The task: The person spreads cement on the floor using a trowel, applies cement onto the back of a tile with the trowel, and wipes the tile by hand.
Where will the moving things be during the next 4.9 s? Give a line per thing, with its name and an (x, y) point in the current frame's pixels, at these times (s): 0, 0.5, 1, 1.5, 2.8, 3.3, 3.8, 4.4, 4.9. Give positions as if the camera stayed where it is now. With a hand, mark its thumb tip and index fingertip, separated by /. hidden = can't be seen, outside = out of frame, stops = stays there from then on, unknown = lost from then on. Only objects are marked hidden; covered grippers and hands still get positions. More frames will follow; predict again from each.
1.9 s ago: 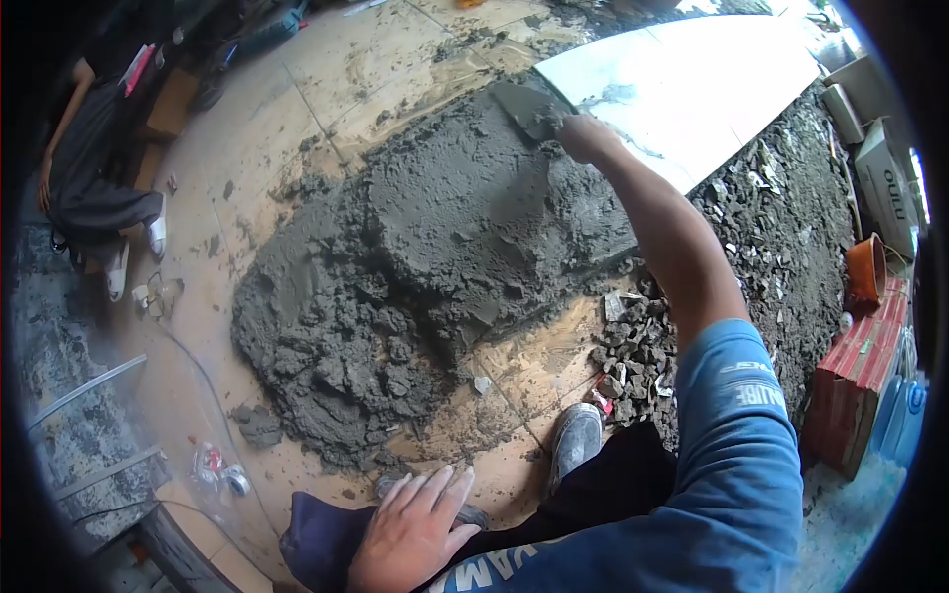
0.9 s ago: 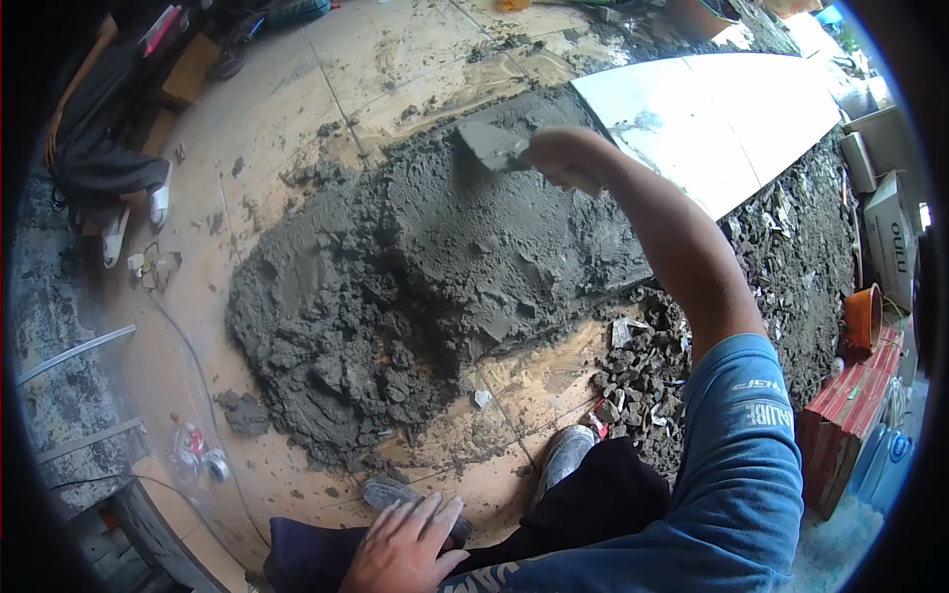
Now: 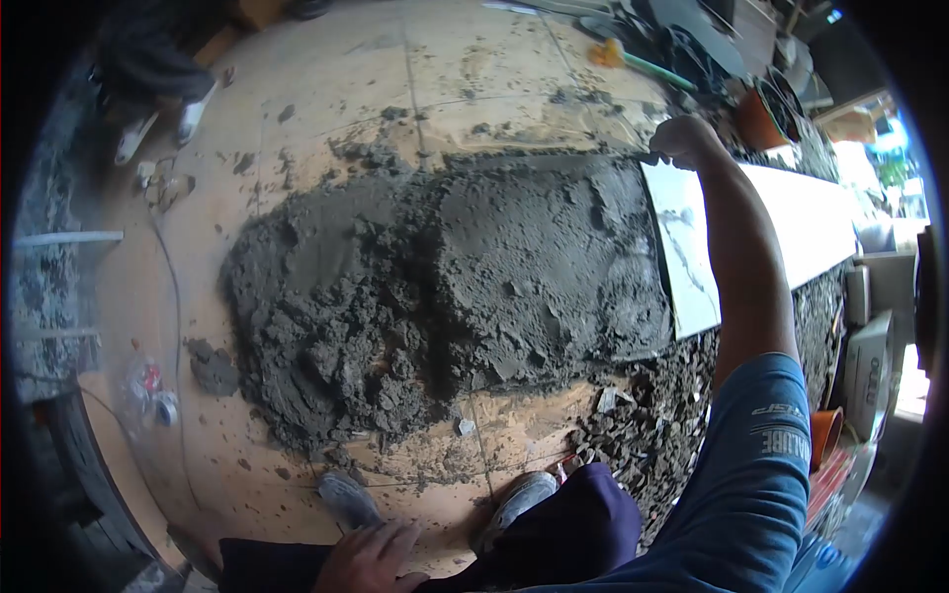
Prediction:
steel trowel with wooden handle: (641, 157) (487, 162) (568, 147) (454, 312) (624, 364) (661, 385) (588, 356) (636, 301) (641, 303)
left hand: (422, 578)/(411, 529) (391, 577)/(368, 536) (385, 583)/(364, 543) outside/(426, 566) outside outside outside outside outside/(473, 588)
right hand: (658, 154)/(663, 159) (514, 149)/(535, 154) (619, 176)/(610, 174) (479, 380)/(478, 361) (584, 408)/(597, 404) (656, 418)/(647, 431) (570, 389)/(557, 398) (655, 341)/(649, 353) (667, 339)/(664, 344)

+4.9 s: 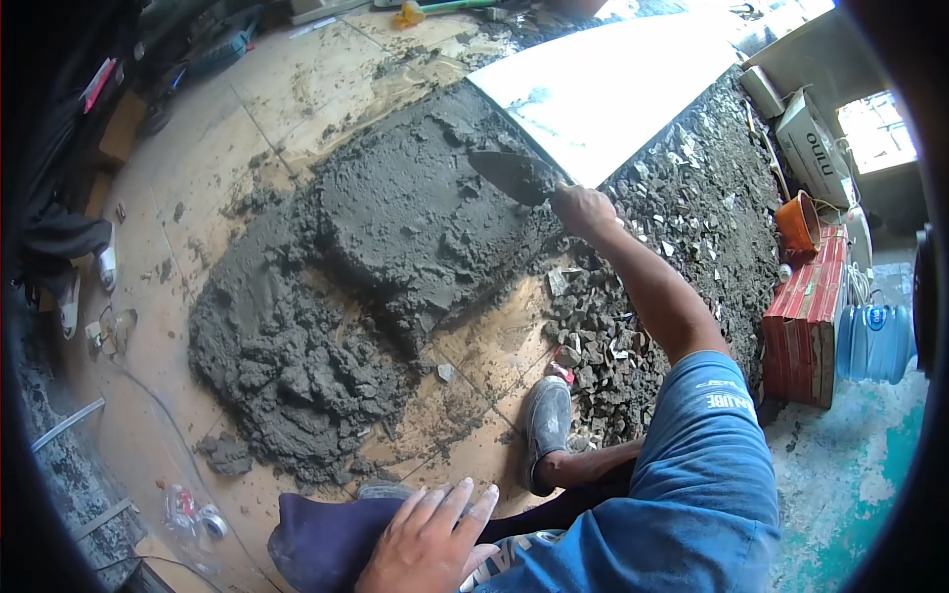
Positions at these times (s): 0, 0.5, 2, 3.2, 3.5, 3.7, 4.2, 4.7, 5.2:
steel trowel with wooden handle: (523, 179) (497, 166) (434, 267) (393, 341) (417, 270) (511, 199) (541, 155) (594, 215) (555, 191)
left hand: (495, 550)/(490, 489) (486, 548)/(491, 490) (476, 567)/(476, 521) outside/(487, 557) outside/(492, 552) outside/(494, 540) (509, 545)/(511, 486) (500, 533)/(506, 471) (502, 535)/(509, 474)
right hand: (565, 193)/(568, 201) (527, 188)/(534, 196) (465, 294)/(479, 299) (415, 372)/(428, 365) (466, 297)/(473, 300) (532, 238)/(539, 244) (555, 187)/(558, 193) (614, 235)/(629, 247) (581, 219)/(592, 232)

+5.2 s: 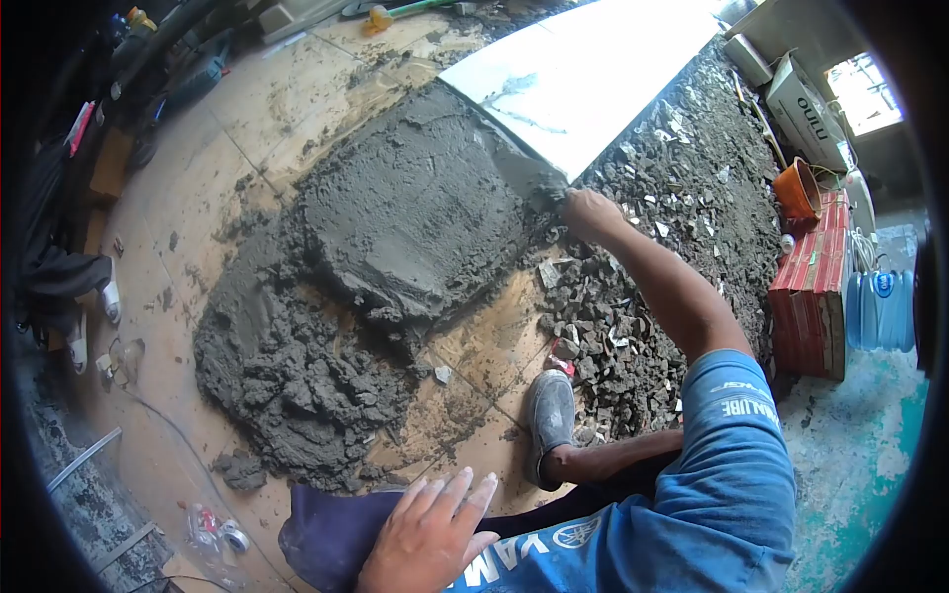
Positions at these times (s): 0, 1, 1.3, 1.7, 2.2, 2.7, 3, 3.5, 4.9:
steel trowel with wooden handle: (535, 182) (527, 246) (461, 329) (396, 282) (286, 328) (309, 310) (277, 283) (329, 211) (355, 328)
left hand: (489, 539)/(490, 479) (469, 548)/(464, 494) (471, 554)/(462, 500) (457, 563)/(449, 516) (420, 570)/(421, 532) (392, 581)/(396, 546) (403, 574)/(407, 545) (413, 580)/(417, 534) (428, 587)/(411, 537)
right hand: (565, 209)/(578, 220) (555, 271)/(566, 275) (499, 355)/(516, 354) (426, 310)/(441, 304) (311, 339)/(326, 350) (326, 334)/(347, 328) (301, 302)/(312, 318) (366, 219)/(378, 221) (380, 359)/(390, 353)

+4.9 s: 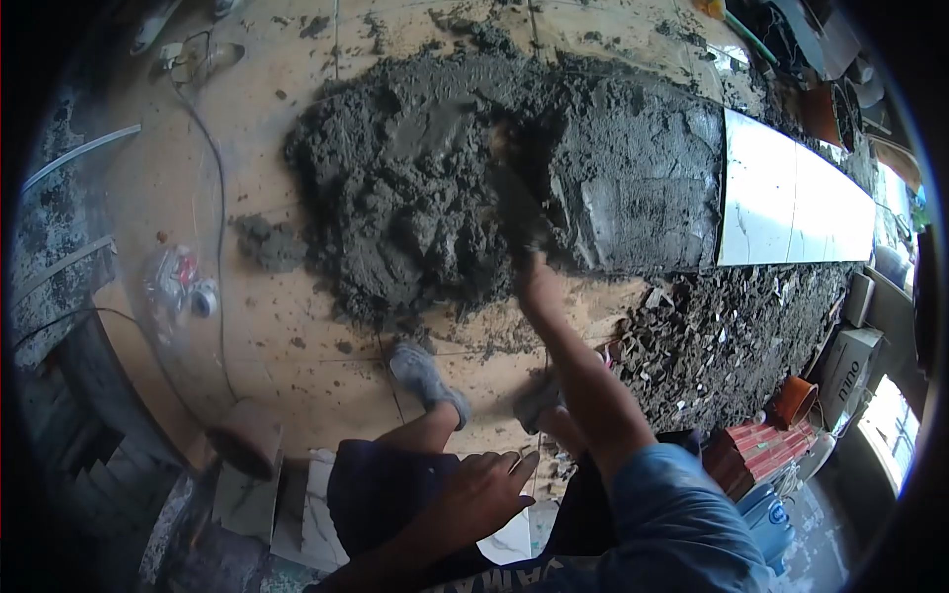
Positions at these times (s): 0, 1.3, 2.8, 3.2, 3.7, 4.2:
steel trowel with wooden handle: (522, 219) (668, 135) (509, 160) (499, 180) (596, 148) (603, 131)
left hand: (530, 502)/(532, 457) (568, 553)/(530, 524) (508, 566)/(471, 540) (499, 556)/(463, 527) stops
right hand: (526, 264)/(532, 263) (682, 177)/(683, 186) (514, 201)/(520, 200) (497, 213)/(507, 224) (573, 208)/(586, 208) (620, 171)/(626, 175)

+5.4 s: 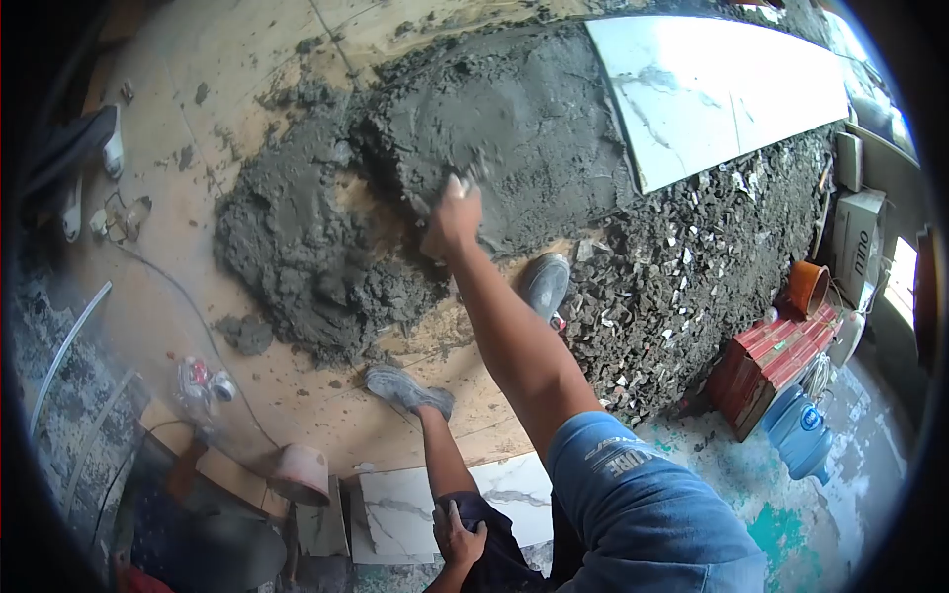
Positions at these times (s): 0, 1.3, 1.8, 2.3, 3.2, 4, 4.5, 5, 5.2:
steel trowel with wooden handle: (469, 148) (521, 233) (519, 209) (493, 249) (585, 212) (610, 296) (653, 220) (630, 343) (620, 376)
left hand: (484, 524)/(450, 502) (478, 524)/(449, 499) (478, 525)/(447, 503) (477, 526)/(446, 504) (476, 526)/(443, 503) (459, 535)/(441, 505) (436, 534)/(415, 502) (482, 528)/(470, 494) (478, 535)/(477, 500)
right hand: (453, 176)/(462, 185) (533, 274)/(530, 282) (527, 251)/(537, 254) (536, 257)/(536, 254) (594, 253)/(603, 256) (586, 349)/(600, 341) (626, 243)/(624, 248) (644, 340)/(645, 349) (603, 385)/(596, 388)

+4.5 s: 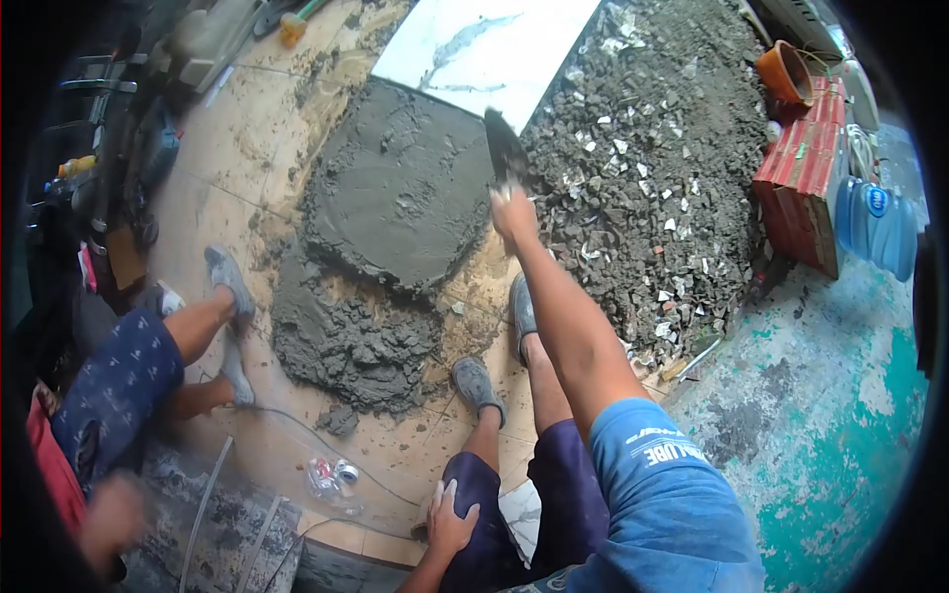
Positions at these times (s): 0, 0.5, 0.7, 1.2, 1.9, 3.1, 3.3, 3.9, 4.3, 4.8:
steel trowel with wooden handle: (504, 156) (597, 260) (623, 294) (592, 478) (610, 559) outside stops
white marble-pattern tile: (520, 519) (520, 519) (520, 519) (520, 519) (520, 519) (520, 519) (564, 530) (561, 523) (531, 521) (518, 498)
left hand: (478, 507)/(452, 482) (492, 486)/(467, 456) (489, 492)/(472, 459) (453, 528)/(430, 515) (498, 553)/(509, 534) (584, 557)/(587, 545) (596, 552)/(597, 536) (589, 540)/(591, 525) (560, 539)/(556, 525) (541, 547)/(537, 541)
right hand: (491, 192)/(507, 194) (592, 250)/(611, 256) (603, 312)/(606, 319) (563, 503)/(571, 499) (578, 582)/(581, 579) outside outside outside outside outside

